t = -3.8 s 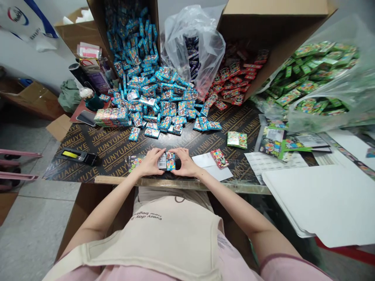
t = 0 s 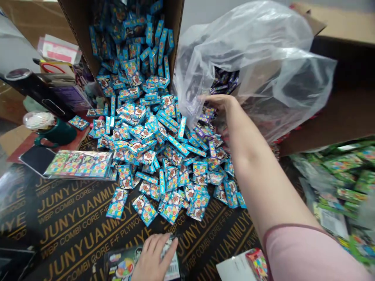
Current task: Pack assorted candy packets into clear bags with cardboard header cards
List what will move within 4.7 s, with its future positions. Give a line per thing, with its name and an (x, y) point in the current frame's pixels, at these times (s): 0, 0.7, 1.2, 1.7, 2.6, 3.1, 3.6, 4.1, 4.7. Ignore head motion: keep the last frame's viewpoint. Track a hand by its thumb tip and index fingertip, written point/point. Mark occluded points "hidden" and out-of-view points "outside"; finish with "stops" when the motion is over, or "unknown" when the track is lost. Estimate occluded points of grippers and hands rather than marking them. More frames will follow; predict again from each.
clear bag with printed header card: (141, 264) (140, 275) outside outside outside outside outside outside outside
purple candy packet: hidden (218, 190) outside outside outside hidden hidden hidden hidden
red candy packet: hidden hidden hidden hidden hidden hidden (257, 147) (210, 264) (204, 272)
left hand: (170, 259)/(176, 239) outside/(178, 251) outside outside/(169, 262) outside outside/(199, 269) outside outside/(180, 272) outside/(169, 263)

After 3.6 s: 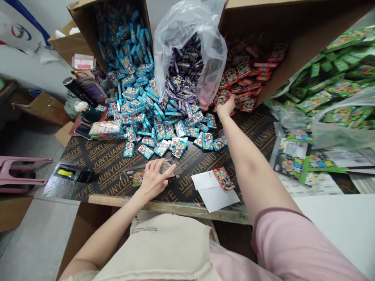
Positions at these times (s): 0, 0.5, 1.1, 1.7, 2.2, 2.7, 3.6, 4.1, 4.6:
clear bag with printed header card: (149, 173) (144, 178) (139, 184) (151, 182) (157, 186) (170, 183) (174, 170) stops
red candy packet: (223, 100) (184, 168) (180, 172) (170, 177) (174, 187) (184, 178) hidden hidden hidden
large plastic bag of green candy: (340, 82) (340, 82) (340, 82) (340, 82) (340, 82) (340, 82) outside outside outside
handful of green candy packets: hidden hidden hidden hidden hidden hidden (350, 108) (263, 148) (263, 148)
left hand: (163, 178)/(173, 166) (158, 184)/(165, 169) (155, 187)/(159, 165) (158, 191)/(154, 160) (161, 198)/(160, 162) (177, 187)/(174, 160) (177, 172)/(177, 160) stops
right hand: (215, 102)/(221, 92) (181, 174)/(184, 154) (179, 181)/(177, 160) (172, 189)/(179, 161) (173, 201)/(177, 167) (191, 189)/(186, 174) (336, 99)/outside (329, 117)/(347, 113) unknown

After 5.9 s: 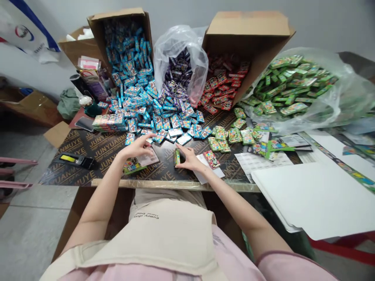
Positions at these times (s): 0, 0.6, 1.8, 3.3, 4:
clear bag with printed header card: (139, 161) (148, 165) (163, 151) (171, 163) (173, 166)
green candy packet: (177, 158) (179, 157) (164, 139) hidden hidden
left hand: (155, 154)/(157, 140) (161, 172)/(159, 146) (171, 151)/(157, 133) (168, 149)/(165, 148) (172, 154)/(176, 155)
right hand: (176, 165)/(176, 143) (180, 166)/(183, 148) (178, 145)/(178, 132) (175, 148)/(176, 148) (199, 153)/(197, 152)

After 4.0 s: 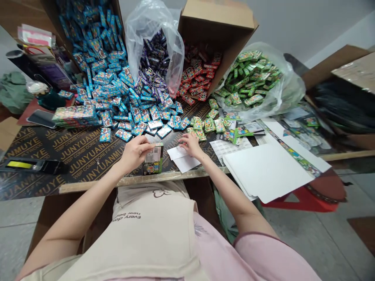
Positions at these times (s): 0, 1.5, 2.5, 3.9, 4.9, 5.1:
clear bag with printed header card: (153, 158) (151, 160) (123, 164) (147, 156) (150, 157) (150, 159)
left hand: (152, 147)/(156, 147) (151, 147)/(147, 149) (141, 168)/(144, 158) (145, 141)/(141, 144) (148, 142)/(146, 145) (148, 143)/(146, 147)
right hand: (179, 143)/(177, 142) (150, 145)/(149, 135) (176, 145)/(178, 146) (179, 144)/(178, 144) (168, 139)/(174, 132) (154, 143)/(159, 132)

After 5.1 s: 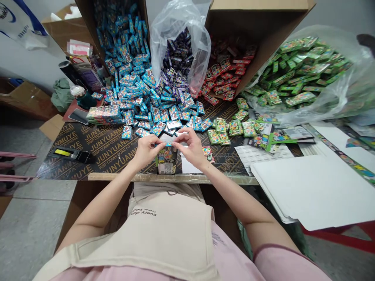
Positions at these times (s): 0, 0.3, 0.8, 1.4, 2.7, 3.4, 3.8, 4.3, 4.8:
clear bag with printed header card: (167, 159) (166, 159) (166, 160) (167, 160) (164, 159) (164, 158) (120, 117) (100, 111) (101, 109)
left hand: (166, 144)/(164, 147) (165, 145)/(163, 146) (165, 148)/(165, 148) (165, 151)/(164, 151) (163, 149)/(162, 150) (168, 152)/(163, 146) (115, 127)/(116, 120) (113, 117)/(113, 113) (139, 136)/(126, 127)
right hand: (172, 143)/(178, 133) (172, 143)/(179, 133) (176, 151)/(177, 144) (174, 146)/(179, 133) (165, 145)/(169, 135) (165, 144)/(169, 137) (182, 132)/(183, 130) (191, 144)/(190, 144) (238, 133)/(245, 127)

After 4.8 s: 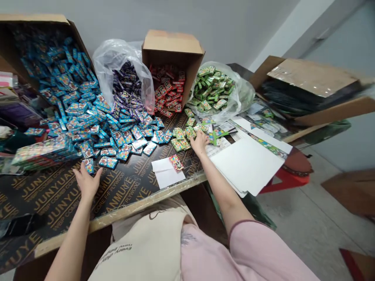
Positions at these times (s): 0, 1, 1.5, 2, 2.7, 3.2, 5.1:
clear bag with printed header card: (213, 137) (217, 137) (200, 143) (108, 173) (111, 198) (116, 203) (124, 187)
left hand: (103, 167)/(85, 161) (109, 176)/(93, 167) (135, 176)/(118, 157) (125, 180)/(118, 157) (115, 191)/(131, 175) (120, 197)/(131, 182) (127, 179)/(126, 176)
right hand: (192, 138)/(196, 133) (204, 144)/(215, 135) (196, 139)/(195, 137) (135, 183)/(122, 176) (123, 173)/(125, 158) (124, 191)/(131, 182) (133, 160)/(131, 160)

